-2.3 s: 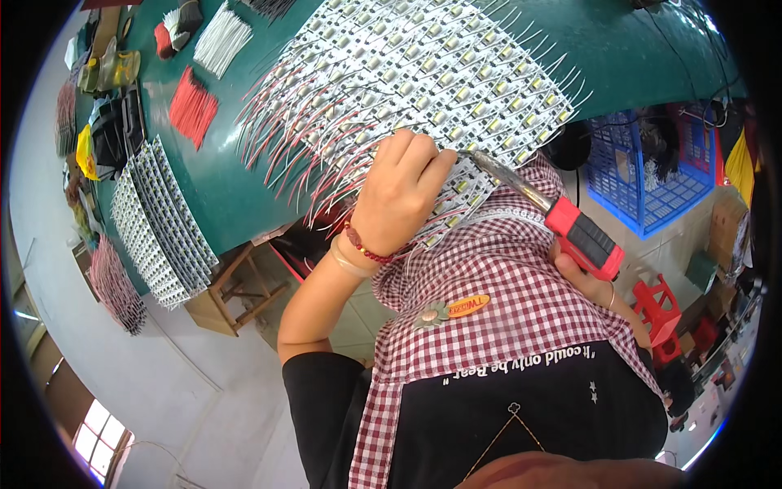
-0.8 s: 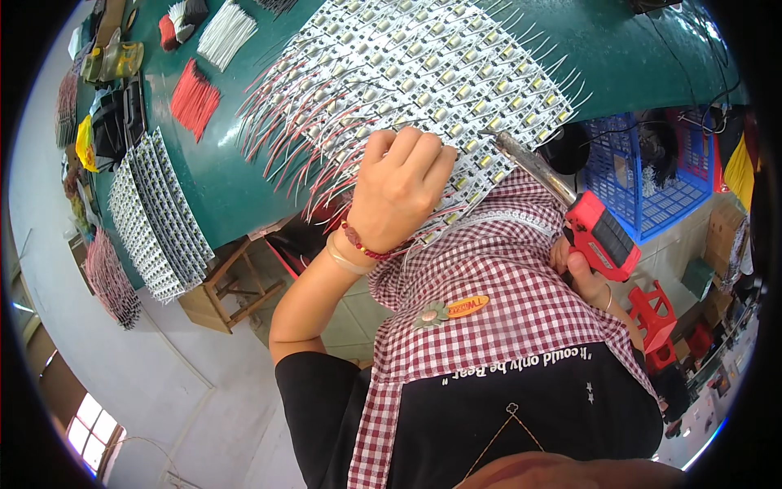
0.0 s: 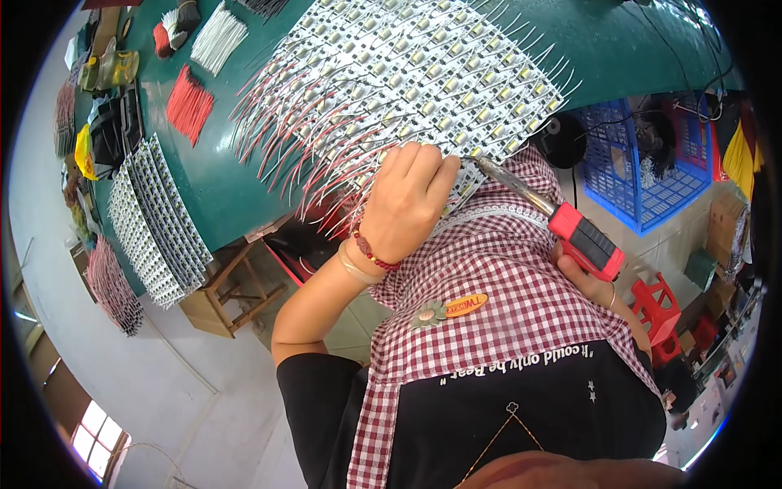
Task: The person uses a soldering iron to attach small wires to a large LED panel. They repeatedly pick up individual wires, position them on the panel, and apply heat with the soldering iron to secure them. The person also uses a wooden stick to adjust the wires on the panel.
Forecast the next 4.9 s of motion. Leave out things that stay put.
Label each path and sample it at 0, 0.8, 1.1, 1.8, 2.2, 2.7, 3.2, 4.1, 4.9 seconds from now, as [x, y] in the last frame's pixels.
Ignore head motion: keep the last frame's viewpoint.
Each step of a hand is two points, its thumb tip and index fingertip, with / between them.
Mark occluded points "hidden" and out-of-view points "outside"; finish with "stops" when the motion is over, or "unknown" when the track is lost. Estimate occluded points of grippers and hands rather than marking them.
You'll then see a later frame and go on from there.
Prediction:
red soldering gun: [571, 226] [585, 233] [582, 238] [576, 241] [593, 235] [603, 211] [576, 235] [629, 170] [586, 49]
left hand: [437, 178]/[453, 160] [451, 193]/[470, 177] [453, 187]/[469, 173] [455, 186]/[470, 171] [456, 183]/[468, 171] [450, 186]/[463, 173] [455, 196]/[469, 173] [452, 190]/[465, 172] outside
right hand: [553, 264]/[558, 257] [562, 270]/[563, 267] [562, 274]/[564, 267] [559, 273]/[562, 264] [571, 268]/[569, 268] [581, 249]/[574, 242] [561, 265]/[566, 252] [618, 217]/[592, 170] [593, 87]/[558, 65]

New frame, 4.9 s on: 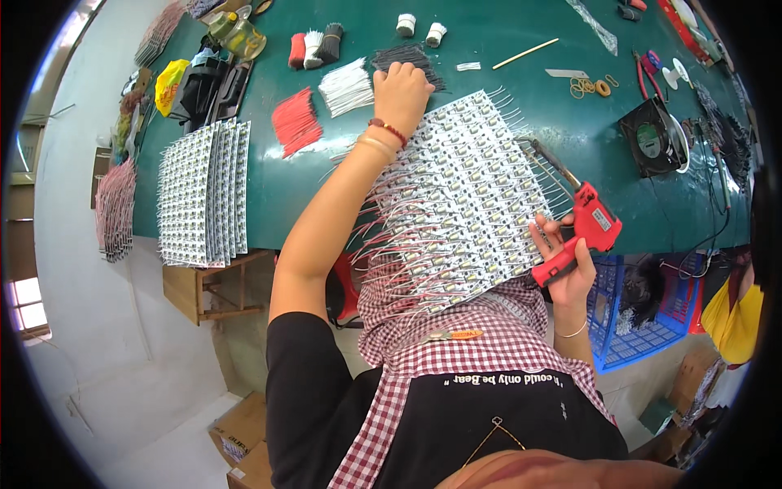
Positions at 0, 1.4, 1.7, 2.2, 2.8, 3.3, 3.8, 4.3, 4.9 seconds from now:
red soldering gun: [590, 213] [598, 221] [598, 230] [632, 167] [516, 101] [518, 125] [521, 132] [522, 147] [552, 137]
LED panel with attached wires: [462, 199] [446, 204] [446, 210] [461, 212] stops
small bunch of white wires: hidden [352, 107] [361, 112] [370, 108] [481, 173] [484, 185] [487, 186] [489, 196] [418, 138]
left hand: [428, 89]/[420, 87] [350, 99]/[363, 98] [359, 109]/[372, 107] [374, 108]/[383, 106] [475, 178]/[483, 185] [478, 195]/[477, 191] [482, 195]/[481, 188] [487, 203]/[484, 200] [406, 143]/[413, 134]
right hand: [585, 239]/[568, 219] [592, 249]/[577, 231] [593, 260]/[577, 240] [629, 207]/[601, 178] [498, 146]/[495, 138] [493, 189]/[505, 177] [500, 191]/[508, 176] [501, 197]/[511, 186] [537, 178]/[533, 162]

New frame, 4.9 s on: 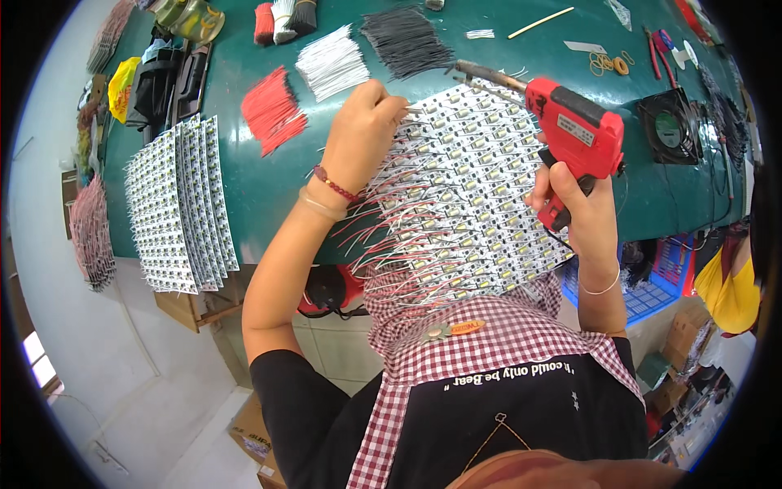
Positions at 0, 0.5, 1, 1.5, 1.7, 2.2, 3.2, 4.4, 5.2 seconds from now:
red soldering gun: [565, 120] [530, 142] [536, 146] [558, 166] [547, 168] [540, 179] [539, 177] [553, 181] [550, 201]
left hand: [398, 116]/[405, 107] [397, 130]/[415, 117] [403, 131]/[418, 119] [407, 137]/[419, 123] [412, 150]/[425, 135] stops
right hand: [551, 164]/[541, 140] [520, 181]/[521, 180] [522, 186]/[524, 187] [547, 204]/[542, 211] [535, 210]/[533, 218] [528, 219]/[526, 208] [526, 219]/[527, 218] [539, 222]/[533, 204] [535, 242]/[533, 239]

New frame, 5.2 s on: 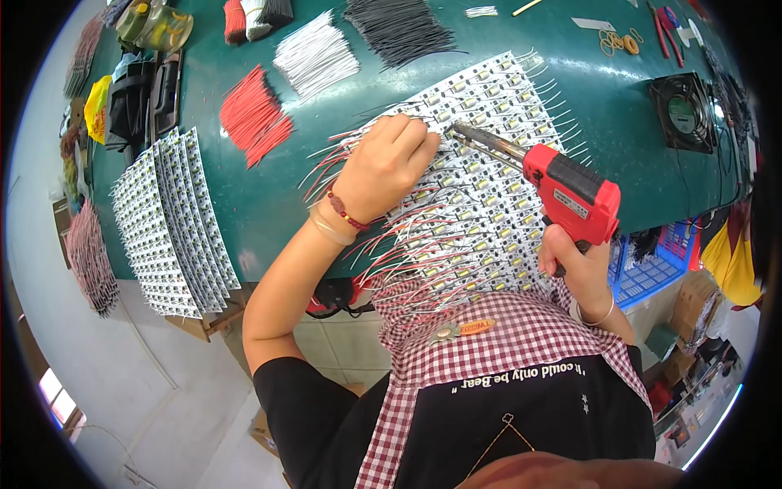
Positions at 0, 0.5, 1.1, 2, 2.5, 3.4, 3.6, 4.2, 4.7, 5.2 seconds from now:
red soldering gun: [560, 183] [555, 188] [574, 193] [561, 209] [569, 210] [575, 210] [580, 216] [563, 222] [566, 219] [557, 221]
left hand: [421, 156]/[429, 142] [425, 159]/[436, 141] [424, 160]/[436, 141] [435, 176]/[445, 156] [436, 176]/[441, 160] [434, 175]/[446, 158] [432, 174]/[447, 154] [438, 183]/[454, 164] stops
right hand: [545, 228]/[544, 224] [539, 233]/[540, 224] [552, 239]/[552, 236] [548, 247]/[541, 246] [551, 249]/[544, 232] [555, 247]/[549, 222] [558, 252]/[555, 252] [547, 257]/[541, 259] [548, 256]/[543, 243] [541, 257]/[537, 255]

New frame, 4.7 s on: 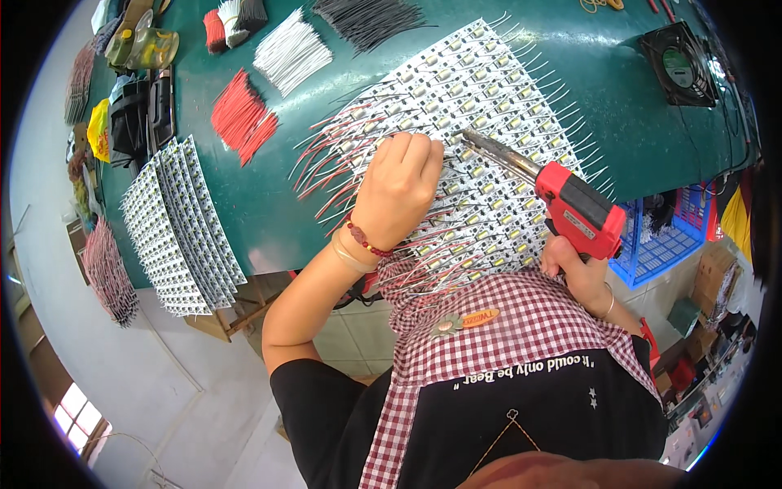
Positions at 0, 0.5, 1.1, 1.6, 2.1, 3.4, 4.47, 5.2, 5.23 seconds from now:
red soldering gun: [568, 198] [559, 200] [576, 203] [564, 214] [573, 217] [557, 205] [551, 199] [577, 193] [581, 192]
small bunch of white wires: hidden hidden hidden hidden hidden [514, 242] [512, 238] [458, 201] [451, 193]
left hand: [427, 165]/[438, 144] [423, 168]/[437, 149] [422, 165]/[435, 146] [431, 179]/[445, 157] [436, 180]/[446, 158] [503, 248]/[508, 240] [497, 243]/[495, 239] [453, 211]/[456, 204] [438, 202]/[443, 194]
right hand: [550, 239]/[544, 226] [544, 241]/[540, 240] [554, 243]/[551, 247] [545, 256]/[542, 252] [548, 259]/[545, 252] [521, 247]/[525, 231] [516, 243]/[520, 222] [531, 235]/[535, 205] [542, 233]/[546, 197]

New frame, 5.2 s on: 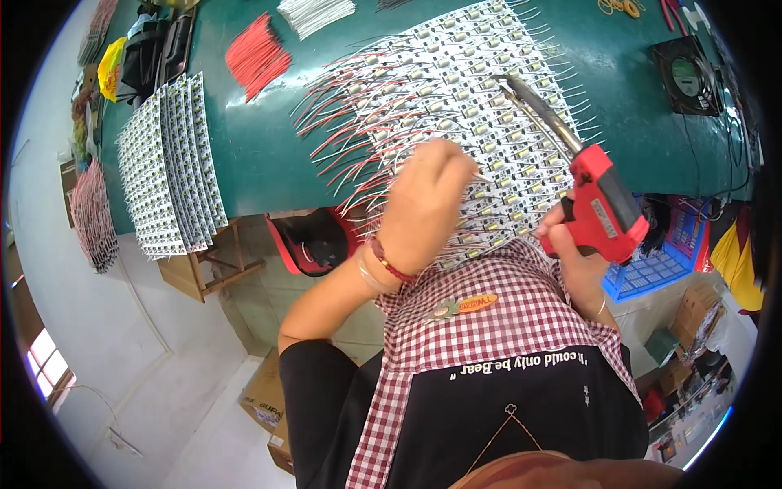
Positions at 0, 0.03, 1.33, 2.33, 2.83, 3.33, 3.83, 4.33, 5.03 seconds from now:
red soldering gun: [598, 191] [602, 191] [577, 224] [574, 240] [572, 240] [568, 237] [574, 237] [573, 246] [573, 249]
left hand: [470, 188]/[476, 180] [456, 175]/[464, 167] [442, 151]/[464, 138] [459, 177]/[470, 157] [457, 171]/[472, 155] [457, 177]/[468, 159] [458, 168]/[470, 156] [459, 184]/[478, 166] [460, 183]/[476, 166]
right hand: [546, 227]/[554, 197] [558, 225]/[565, 191] [548, 258]/[548, 241] [545, 272]/[546, 257] [543, 271]/[544, 257] [540, 268]/[543, 254] [544, 268]/[543, 257] [543, 276]/[543, 270] [542, 279]/[543, 272]

